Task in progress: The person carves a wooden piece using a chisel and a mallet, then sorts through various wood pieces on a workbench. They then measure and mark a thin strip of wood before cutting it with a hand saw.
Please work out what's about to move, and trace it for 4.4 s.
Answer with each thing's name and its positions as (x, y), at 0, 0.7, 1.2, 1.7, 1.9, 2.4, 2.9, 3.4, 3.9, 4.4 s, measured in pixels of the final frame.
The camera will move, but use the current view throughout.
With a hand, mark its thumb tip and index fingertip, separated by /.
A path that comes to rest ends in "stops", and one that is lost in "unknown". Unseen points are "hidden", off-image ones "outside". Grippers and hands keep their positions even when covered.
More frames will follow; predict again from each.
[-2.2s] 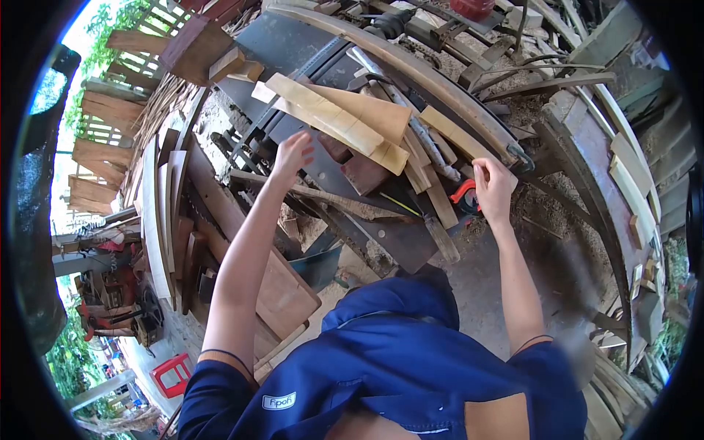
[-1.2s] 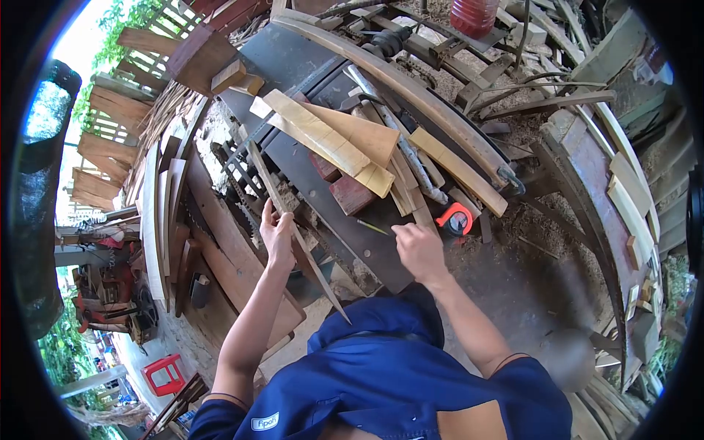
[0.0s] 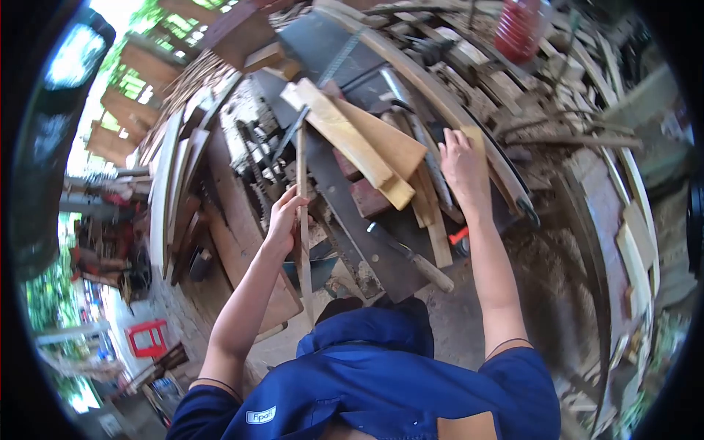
thin curved wood strip with pointed end: (303, 214) (227, 302) (206, 331) (202, 332) (207, 323) (214, 315) (213, 314) (199, 325) (158, 343) (165, 349)
hand saw with black handle: hidden (467, 97) (272, 267) (254, 288) (248, 288) (251, 295) stops
reddish notched wooden block: (353, 176) (353, 176) (353, 176) (353, 176) (353, 176) (350, 172) (342, 157) (255, 249) (198, 329) (215, 317)
short yellowish wood slat: (475, 154) (478, 193) stops
left hand: (306, 201)/(307, 185) (235, 321)/(225, 301) (216, 339)/(204, 325) (215, 334)/(203, 321) (217, 334)/(205, 323) (218, 329)/(209, 319) (216, 328)/(209, 318) (206, 328)/(201, 322) (169, 353)/(167, 347) (177, 356)/(170, 350)
right hand: (441, 146)/(448, 133) (472, 144)/(467, 141) (278, 302)/(278, 300) (261, 328)/(262, 313) (244, 312)/(241, 296) (351, 213)/(372, 196) (332, 200)/(359, 187) (278, 324)/(288, 309) (203, 371)/(214, 348) (216, 307)/(192, 296)

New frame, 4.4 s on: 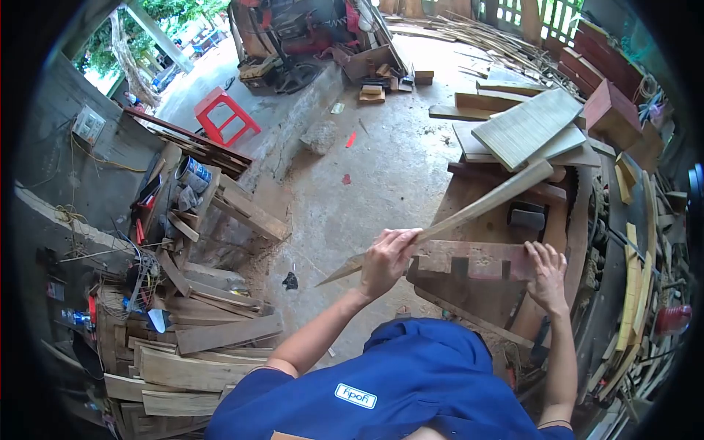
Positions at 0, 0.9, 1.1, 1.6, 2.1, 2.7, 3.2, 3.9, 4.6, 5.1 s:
thin curved wood strip with pointed end: (435, 230) (450, 249) (447, 250) (452, 258) (466, 261) (482, 251) (480, 241) (486, 242) (531, 246) (499, 237)
hand saw with black handle: (547, 321) (574, 310) (558, 297) (529, 280) (524, 275) (483, 261) (479, 269) (486, 265) (533, 260) (490, 260)
reddish notched wooden block: (471, 260) (506, 245) stops
left hand: (414, 247)/(417, 230) (424, 275)/(424, 234) (418, 264)/(423, 240) (406, 269)/(411, 249) (438, 265)/(435, 260) (471, 250)/(467, 243) (467, 231)/(459, 231) (472, 231)/(462, 230) (511, 255)/(518, 240) (472, 251)/(468, 233)
right hand: (534, 279)/(533, 244) (556, 334)/(560, 325) (544, 320)/(543, 312) (516, 318)/(510, 314) (517, 316)/(510, 312) (491, 296)/(495, 293) (486, 301)/(488, 298) (491, 299)/(492, 300) (531, 296)/(530, 297) (496, 291)/(496, 289)

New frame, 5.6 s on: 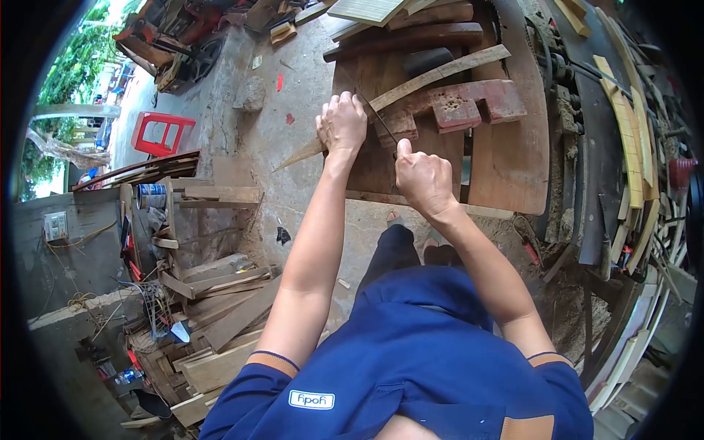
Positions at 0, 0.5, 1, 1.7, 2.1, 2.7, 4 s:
hand saw with black handle: (381, 121) (380, 123) (377, 121) (369, 107) (375, 116) (368, 107) (394, 138)
right hand: (408, 161)/(410, 158) (408, 164)/(409, 162) (404, 159)/(405, 158) (391, 137)/(395, 136) (403, 153)/(405, 153) (390, 134)/(393, 133) (424, 180)/(432, 184)

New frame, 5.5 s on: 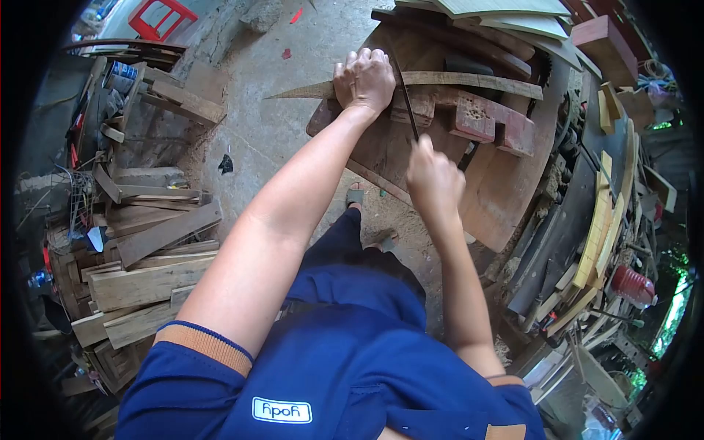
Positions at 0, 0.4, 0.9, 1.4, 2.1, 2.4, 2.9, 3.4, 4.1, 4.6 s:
thin curved wood strip with pointed end: (405, 78) (405, 78) (414, 91) (419, 91) (420, 77) stops
hand saw with black handle: (406, 99) (410, 112) (408, 79) (414, 80) (411, 64) (425, 110) (411, 67) (419, 91) (417, 80) (426, 117)
left hand: (384, 56)/(377, 58) (384, 59)/(377, 62) (399, 67)/(390, 71) (402, 66)/(393, 70) (401, 55)/(391, 59) stops
right hand: (418, 152)/(423, 157) (421, 153)/(425, 156) (411, 118)/(418, 128) (412, 116)/(421, 128) (422, 110)/(424, 114) (435, 164)/(438, 169) (423, 112)/(425, 115) (430, 138)/(433, 141) (428, 130)/(431, 131) (437, 162)/(441, 166)

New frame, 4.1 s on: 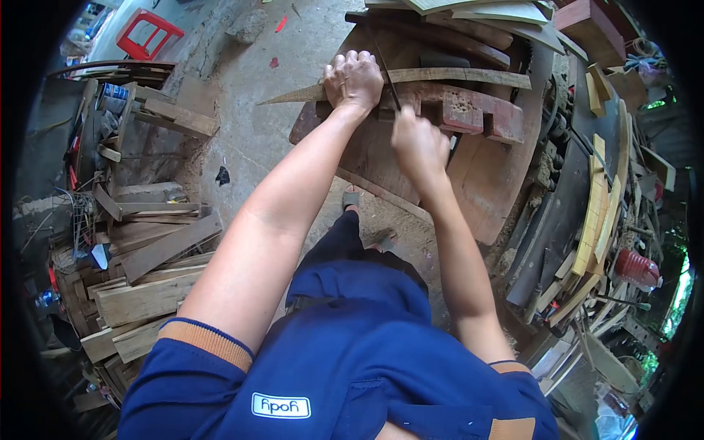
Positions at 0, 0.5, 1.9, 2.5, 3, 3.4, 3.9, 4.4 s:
hand saw with black handle: (389, 80) (401, 116) (390, 82) (392, 84) (386, 70) (389, 79) (401, 111) (395, 95)
right hand: (405, 128)/(408, 130) (415, 160)/(420, 163) (405, 124)/(408, 129) (407, 122)/(411, 125) (402, 115)/(405, 118) (405, 126)/(409, 132) (414, 159)/(421, 162) (410, 141)/(416, 146)

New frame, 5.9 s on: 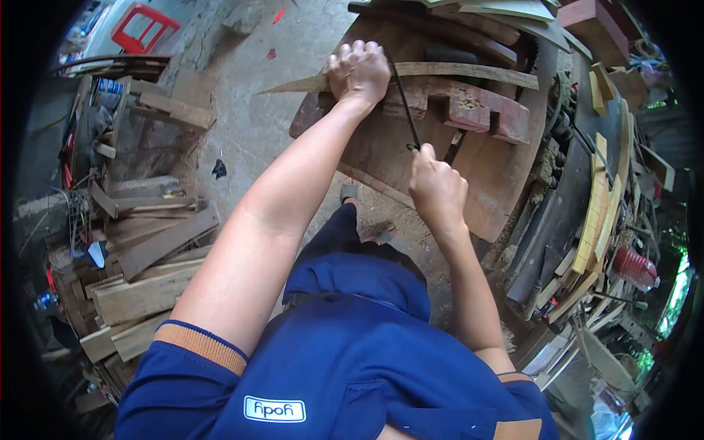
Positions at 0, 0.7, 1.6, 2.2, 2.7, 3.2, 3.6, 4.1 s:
hand saw with black handle: (406, 108) (396, 76) (405, 102) (392, 62) (399, 81) (406, 102) (408, 106) (404, 87)
right hand: (418, 153)/(423, 156) (412, 126)/(416, 129) (417, 149)/(423, 156) (407, 104)/(410, 109) (413, 121)/(418, 127) (417, 153)/(423, 157) (421, 159)/(425, 164) (417, 132)/(421, 134)

